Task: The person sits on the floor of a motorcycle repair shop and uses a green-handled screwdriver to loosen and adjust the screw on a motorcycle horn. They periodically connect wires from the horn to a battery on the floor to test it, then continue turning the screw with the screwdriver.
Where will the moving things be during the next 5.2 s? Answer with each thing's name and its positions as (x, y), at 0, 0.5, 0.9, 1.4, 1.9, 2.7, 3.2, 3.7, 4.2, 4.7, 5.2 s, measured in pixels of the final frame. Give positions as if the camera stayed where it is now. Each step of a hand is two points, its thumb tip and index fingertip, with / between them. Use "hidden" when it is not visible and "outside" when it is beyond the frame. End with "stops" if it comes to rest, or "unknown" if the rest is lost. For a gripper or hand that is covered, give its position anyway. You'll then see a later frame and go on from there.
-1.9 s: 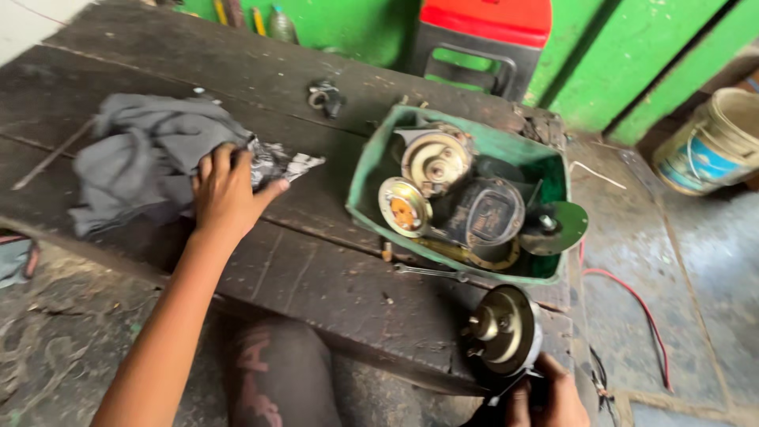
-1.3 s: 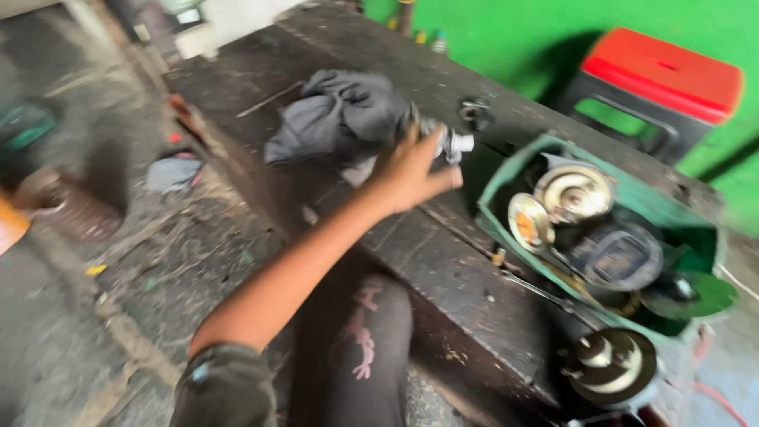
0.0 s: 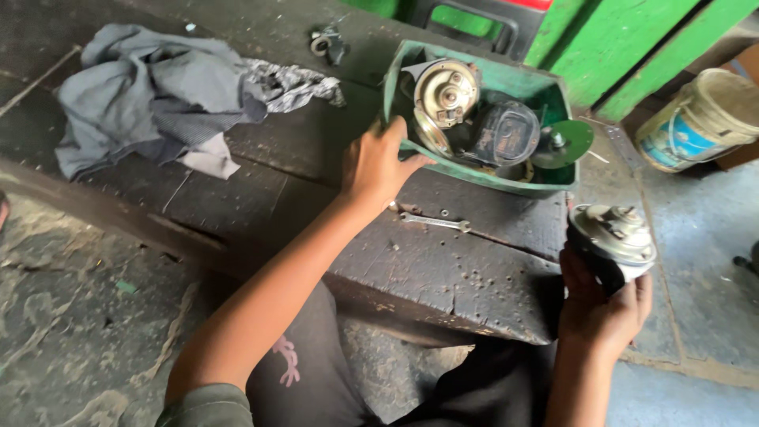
round metal motorcycle horn with black rim: (612, 240) (541, 238) (536, 242) (559, 251) outside outside outside outside outside outside outside
green plastic tub of horn parts: (480, 119) (459, 129) (413, 131) (462, 120) (451, 134) stops
left hand: (428, 161)/(397, 140) (381, 170)/(361, 152) (331, 167)/(314, 152) (389, 168)/(383, 147) (355, 219)/(340, 199) (251, 16)/(218, 16) outside outside outside outside outside
right hand: (621, 266)/(627, 240) (563, 261)/(564, 263) (556, 265)/(562, 266) (602, 285)/(621, 269) (558, 3)/outside outside outside outside outside outside outside

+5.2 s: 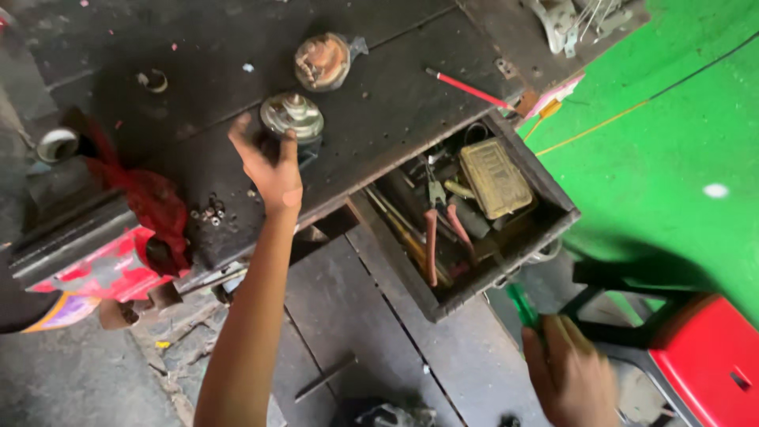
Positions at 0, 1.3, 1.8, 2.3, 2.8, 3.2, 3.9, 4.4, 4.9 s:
round metal motorcycle horn with black rim: (292, 121) (308, 102) outside outside outside outside outside outside outside
green-handled screwdriver: (522, 304) (486, 206) outside outside outside outside outside outside outside
left hand: (293, 133)/(253, 113) (301, 112)/(249, 87) outside outside outside outside outside outside outside
right hand: (528, 337)/(537, 338) (472, 214)/(454, 200) outside outside outside outside outside outside outside

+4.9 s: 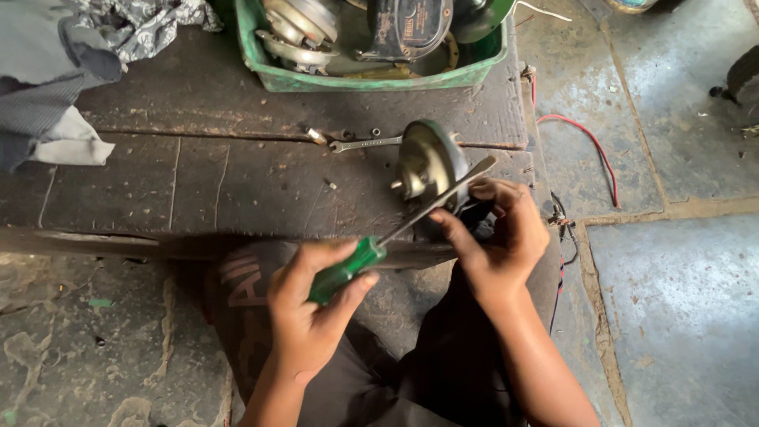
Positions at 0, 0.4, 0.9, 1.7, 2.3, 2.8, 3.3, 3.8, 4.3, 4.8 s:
green-handled screwdriver: (377, 246) (360, 267) (363, 270) (348, 237) (347, 226) (342, 226) (344, 226) (346, 236) stops
left hand: (372, 275)/(354, 244) (347, 289)/(340, 268) (350, 290)/(343, 269) (255, 259)/(295, 251) (268, 250)/(288, 235) (284, 247)/(274, 228) (260, 245)/(301, 236) (305, 266)/(291, 245) (286, 265)/(282, 247) (288, 272)/(289, 248)
right hand: (435, 213)/(478, 189) (449, 210)/(486, 184) (452, 215)/(482, 189) (441, 208)/(476, 183) stops

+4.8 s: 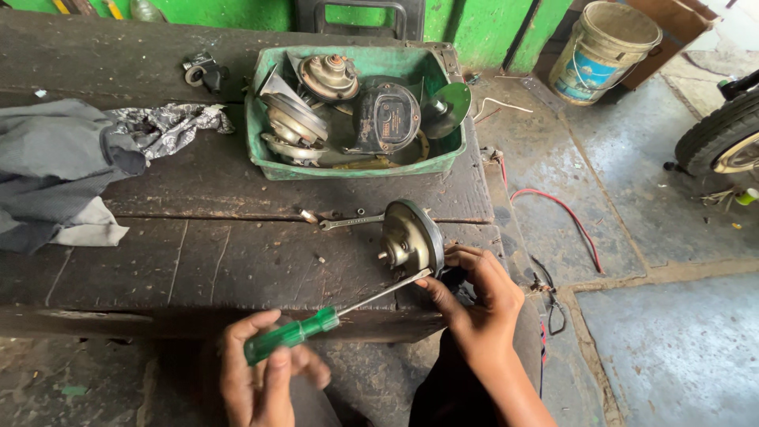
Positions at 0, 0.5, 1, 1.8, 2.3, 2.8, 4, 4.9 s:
green-handled screwdriver: (336, 316) (337, 318) (337, 325) (334, 329) (323, 330) (324, 331) (324, 334) (326, 327)
left hand: (279, 348)/(280, 325) (289, 345)/(284, 324) (253, 363)/(285, 337) (294, 362)/(271, 331) (274, 353)/(246, 336) (263, 355)/(261, 342) (249, 345)/(260, 365) (256, 341)/(265, 361)

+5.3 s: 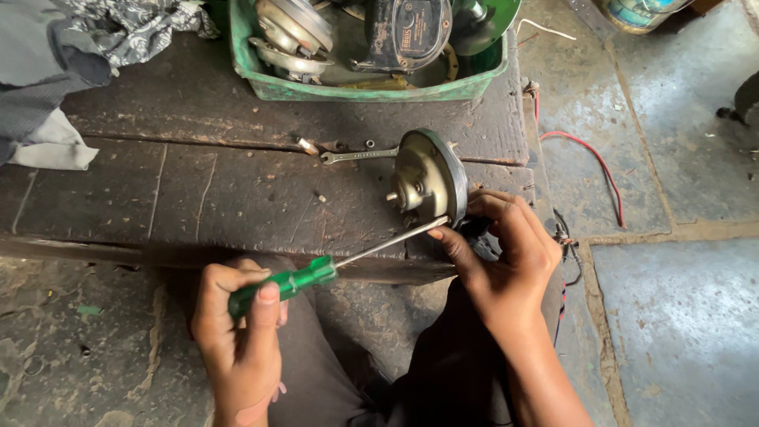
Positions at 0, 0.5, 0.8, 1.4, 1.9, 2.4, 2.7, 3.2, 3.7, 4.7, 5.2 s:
round metal motorcycle horn with black rim: (429, 180) (432, 180) (430, 182) (426, 182) (414, 186) (416, 184) (416, 191) (422, 184) stops
green-handled screwdriver: (333, 267) (337, 271) (331, 278) (330, 274) (307, 282) (337, 302) (331, 294) (340, 290) (336, 292) (352, 292) (331, 284)
left hand: (272, 286)/(267, 292) (255, 287)/(280, 288) (274, 299)/(270, 301) (246, 313)/(278, 266) (260, 309)/(264, 284) (311, 338)/(302, 309) (305, 325)/(302, 289) (316, 321)/(309, 283) (312, 323)/(305, 284) (315, 377)/(331, 295) (266, 309)/(298, 285)
right hand: (435, 228)/(472, 204) (438, 225)/(473, 201) (435, 231)/(472, 205) (430, 229)/(472, 198) (422, 244)/(457, 183) (425, 242)/(459, 188) (427, 245)/(454, 203) (427, 237)/(451, 200) (426, 236)/(457, 202) (431, 237)/(454, 198) (430, 241)/(456, 208)

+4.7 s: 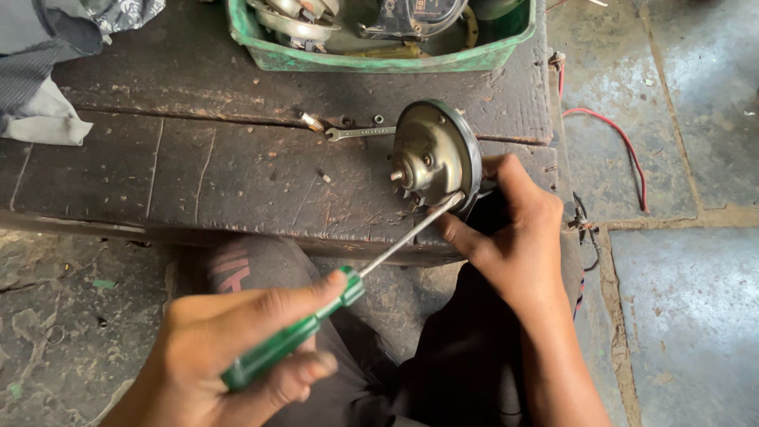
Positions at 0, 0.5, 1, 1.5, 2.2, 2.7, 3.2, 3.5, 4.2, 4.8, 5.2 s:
round metal motorcycle horn with black rim: (436, 158) (431, 157) (428, 167) (421, 164) (428, 155) (417, 162) (413, 173) (410, 174) (422, 152) (501, 133) (497, 152)
green-handled screwdriver: (357, 278) (336, 267) (342, 285) (355, 292) (352, 266) (338, 275) (333, 292) (325, 302) (367, 255) (365, 268) (357, 252)
left hand: (316, 366)/(334, 280) (269, 292)/(302, 266) (305, 330)/(323, 273) (351, 321)/(370, 276) (318, 313)/(363, 246) (327, 290)/(363, 248) (321, 288)/(362, 270) (324, 320)/(344, 278) (374, 290)/(381, 231) (354, 286)/(371, 252) (359, 280)/(357, 239)
right hand: (443, 219)/(468, 178) (442, 224)/(471, 189) (441, 228)/(477, 192) (437, 221)/(473, 182) (439, 215)/(473, 166) (433, 216)/(470, 181) (432, 227)/(462, 183) (426, 228)/(460, 188) (434, 205)/(468, 160) (490, 190)/(528, 130) (556, 184)/(556, 134)

